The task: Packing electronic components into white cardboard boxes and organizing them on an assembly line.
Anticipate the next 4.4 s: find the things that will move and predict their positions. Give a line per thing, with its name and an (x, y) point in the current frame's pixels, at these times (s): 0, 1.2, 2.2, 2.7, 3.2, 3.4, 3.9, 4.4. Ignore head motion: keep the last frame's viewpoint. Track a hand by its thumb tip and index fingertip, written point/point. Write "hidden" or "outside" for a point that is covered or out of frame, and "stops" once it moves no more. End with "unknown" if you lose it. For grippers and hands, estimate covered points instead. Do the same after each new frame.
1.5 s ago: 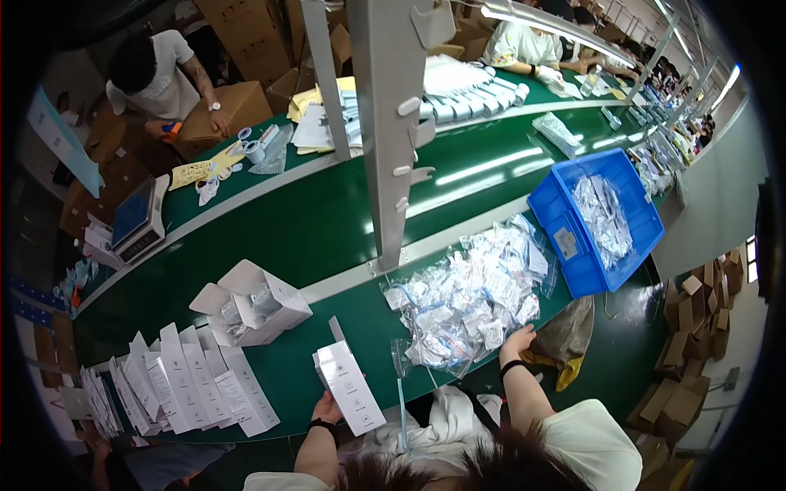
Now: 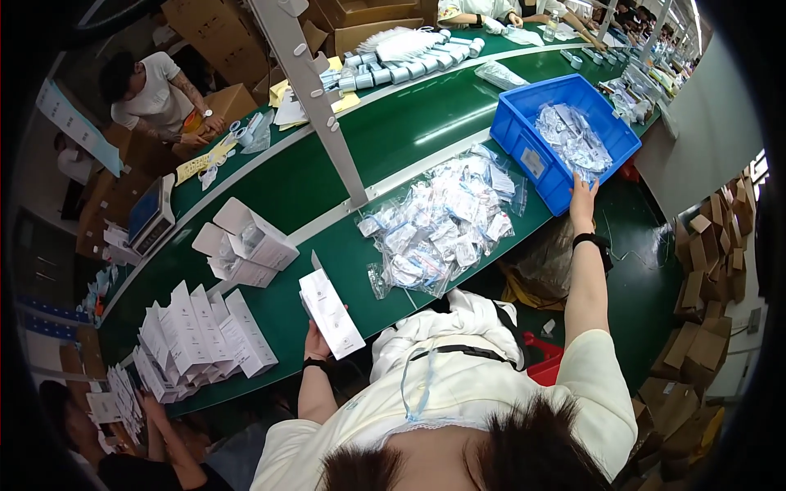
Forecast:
white cardboard box: (330, 312) (333, 314) (324, 315) (318, 311) (314, 310) (318, 309) (326, 289) (335, 276)
left hand: (308, 318)/(327, 302) (313, 323)/(330, 308) (309, 322)/(322, 311) (299, 314)/(311, 310) (297, 308)/(317, 297) (300, 308)/(310, 301) (339, 308)/(295, 277) (343, 293)/(299, 267)
right hand: (572, 190)/(572, 171) (387, 278)/(372, 261) (403, 279)/(394, 269) (625, 202)/(624, 201) (682, 276)/(683, 273) (603, 357)/(604, 359) (521, 294)/(518, 289) (456, 121)/(460, 106)

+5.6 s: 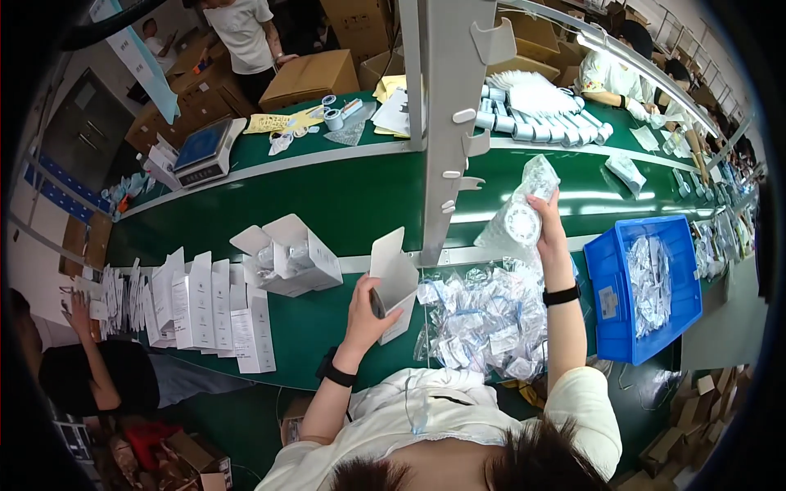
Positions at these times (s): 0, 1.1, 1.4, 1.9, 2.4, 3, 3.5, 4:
white cardboard box: (393, 292) (373, 313) (377, 313) (378, 313) (374, 309) (381, 238) (352, 238) (332, 253)
bubble-wrapped handheld fan: (521, 211) (369, 326) (370, 326) hidden hidden (373, 242) (340, 242) (320, 256)
small clear accessory bag: hidden (432, 284) (410, 308) (368, 329) (368, 327) hidden hidden hidden
left hand: (400, 318)/(380, 286) (374, 338)/(363, 313) (365, 323)/(360, 314) (354, 310)/(349, 311) (352, 305)/(347, 306) (264, 482)/outside outside outside
right hand: (521, 207)/(541, 180) (437, 293)/(421, 272) (403, 310)/(424, 281) (373, 344)/(369, 334) (378, 345)/(376, 333) (376, 276)/(388, 219) (351, 272)/(352, 217) (335, 283)/(338, 229)

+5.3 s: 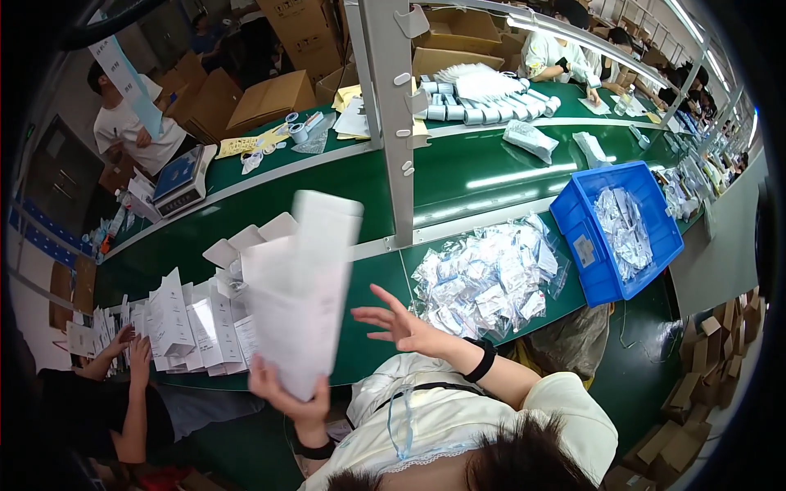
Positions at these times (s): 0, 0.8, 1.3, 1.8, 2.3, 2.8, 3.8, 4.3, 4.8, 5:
white cardboard box: (301, 301) (365, 289) (371, 295) (370, 313) (349, 310) (358, 299) (369, 272) (374, 281) stops
bubble-wrapped handheld fan: (531, 140) (531, 140) (531, 140) (505, 133) (495, 138) (480, 172) (366, 276) (363, 289) (352, 265) (349, 258)
small clear accessory bag: hidden hidden hidden hidden hidden hidden hidden (454, 272) (376, 292) (373, 300)
left hand: (318, 375)/(271, 363) (381, 320)/(353, 288) (387, 320)/(364, 299) (389, 336)/(366, 320) (366, 327)/(331, 317) (375, 321)/(343, 308) (393, 295)/(353, 286) (382, 303)/(359, 280) (364, 283)/(358, 279) (364, 282)/(358, 278)
right hand: (387, 348)/(368, 300) (463, 243)/(468, 219) (486, 207)/(492, 188) (514, 172)/(519, 148) (506, 168)/(511, 148) (480, 194)/(483, 171) (400, 285)/(397, 263) (463, 264)/(468, 251) (390, 294)/(378, 285) (390, 305)/(377, 298)

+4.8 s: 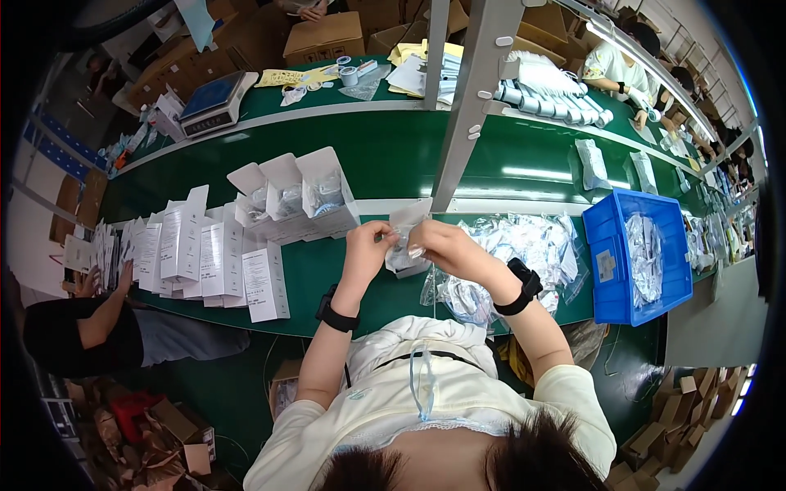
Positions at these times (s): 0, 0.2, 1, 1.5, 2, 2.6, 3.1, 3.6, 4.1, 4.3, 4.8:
white cardboard box: (409, 239) (406, 236) (387, 189) (361, 198) stops
white cardboard box: (182, 239) (182, 239) (182, 239) (166, 227) (389, 242) (428, 272) (406, 258) (418, 241) (423, 221) (420, 220) (402, 238)
bubble-wrapped handheld fan: (396, 217) (393, 209) (382, 183) (359, 198) stops
bubble-wrapped handheld fan: (592, 164) (592, 164) (592, 164) (592, 164) (592, 164) (592, 164) (555, 153) (532, 148) (502, 172) (497, 175) (415, 234)
left hand: (393, 238)/(387, 233) (393, 236)/(387, 232) (192, 250)/(160, 239) (179, 261)/(153, 253) (362, 292)/(317, 254) (413, 315)/(407, 257) (403, 300)/(394, 250) (416, 285)/(412, 244) (430, 257)/(409, 231) (432, 257)/(403, 235) (415, 268)/(382, 247)
right hand: (422, 255)/(414, 242) (415, 267)/(406, 256) (382, 219)/(403, 173) (358, 228)/(377, 175) (399, 271)/(401, 234) (440, 300)/(431, 256) (546, 172)/(560, 162) (517, 172)/(522, 158) (497, 183)/(514, 142) (495, 183)/(529, 160) (459, 243)/(466, 219)

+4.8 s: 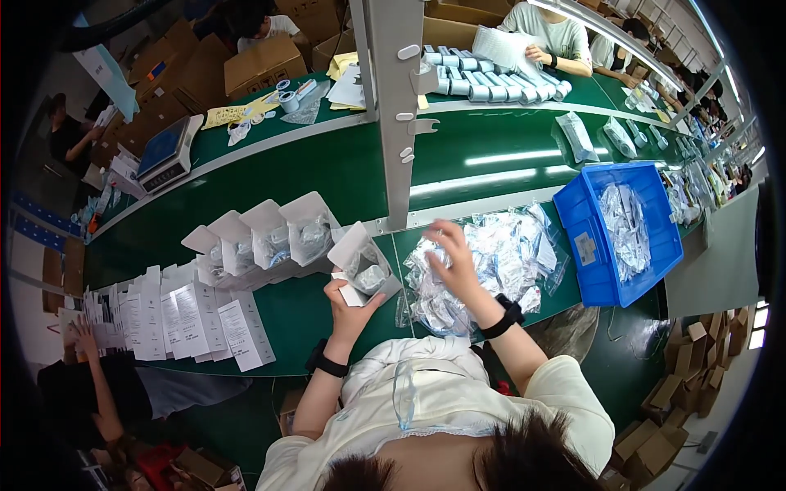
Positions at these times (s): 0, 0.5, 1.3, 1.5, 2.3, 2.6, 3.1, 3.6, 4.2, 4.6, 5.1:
white cardboard box: (364, 269) (376, 279) (373, 279) (374, 282) (268, 289) (265, 296) stops
white cardboard box: (246, 333) (246, 333) (246, 333) (246, 333) (252, 343) (251, 365) (378, 319) (395, 285) (387, 295) (387, 290) (389, 249)
bubble-wrapped handheld fan: (366, 275) (367, 298) (357, 295) (354, 294) (268, 295) (262, 299) hidden hidden hidden hidden hidden
bubble-wrapped handheld fan: (576, 136) (576, 136) (576, 136) (576, 136) (576, 136) (576, 136) (576, 136) (576, 136) (533, 135) (504, 145) (468, 194)
small clear accessory bag: hidden (470, 254) (375, 289) (380, 299) hidden hidden hidden hidden hidden hidden hidden
left hand: (383, 294)/(345, 282) (384, 307)/(376, 283) (365, 280)/(362, 279) (328, 289)/(320, 286) (273, 369)/(233, 348) (265, 387)/(228, 362) (368, 389)/(327, 331) (395, 328)/(360, 255) (381, 333)/(374, 277) (386, 329)/(376, 281) (401, 284)/(373, 256)
right hand: (423, 263)/(425, 238) (475, 267)/(470, 254) (384, 309)/(372, 296) (395, 308)/(389, 278) (288, 325)/(288, 270) (288, 324)/(290, 273) (410, 325)/(362, 283) (436, 258)/(424, 242) (525, 156)/(544, 143) (497, 163)/(506, 142) (475, 203)/(493, 173)

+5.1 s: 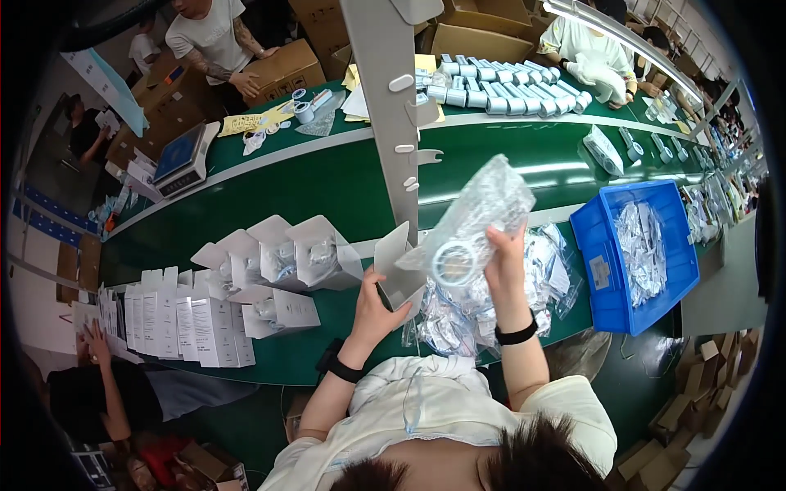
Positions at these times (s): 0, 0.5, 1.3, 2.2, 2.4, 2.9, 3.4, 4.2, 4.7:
white cardboard box: (278, 312) (278, 312) (278, 312) (278, 312) (278, 312) (272, 307) (237, 323) stops
white cardboard box: (399, 270) (387, 290) (355, 315) (350, 317) (357, 315) (309, 312) (285, 318) stops
white cardboard box: (215, 329) (215, 329) (215, 329) (215, 329) (215, 329) (215, 329) (209, 324) (200, 321) (413, 317)
bubble-wrapped handheld fan: (475, 227) (391, 293) (349, 332) (345, 328) (344, 327) (302, 319) (276, 324) stops
small clear accessory bag: hidden hidden (474, 281) (368, 313) (376, 313) (330, 312) hidden hidden hidden
left hand: (409, 306)/(382, 277) (410, 312)/(370, 298) (368, 317)/(359, 309) (354, 302)/(347, 302) (348, 306)/(335, 299) (275, 315)/(264, 313) (219, 324)/(195, 323) (248, 350)/(181, 352) (391, 382)/(348, 323)
right hand: (486, 231)/(508, 197) (398, 296)/(399, 268) (488, 290)/(477, 265) (385, 325)/(375, 296) (383, 328)/(386, 278) (339, 330)/(343, 287) (335, 339)/(340, 297) (380, 361)/(366, 331) (413, 368)/(415, 299)

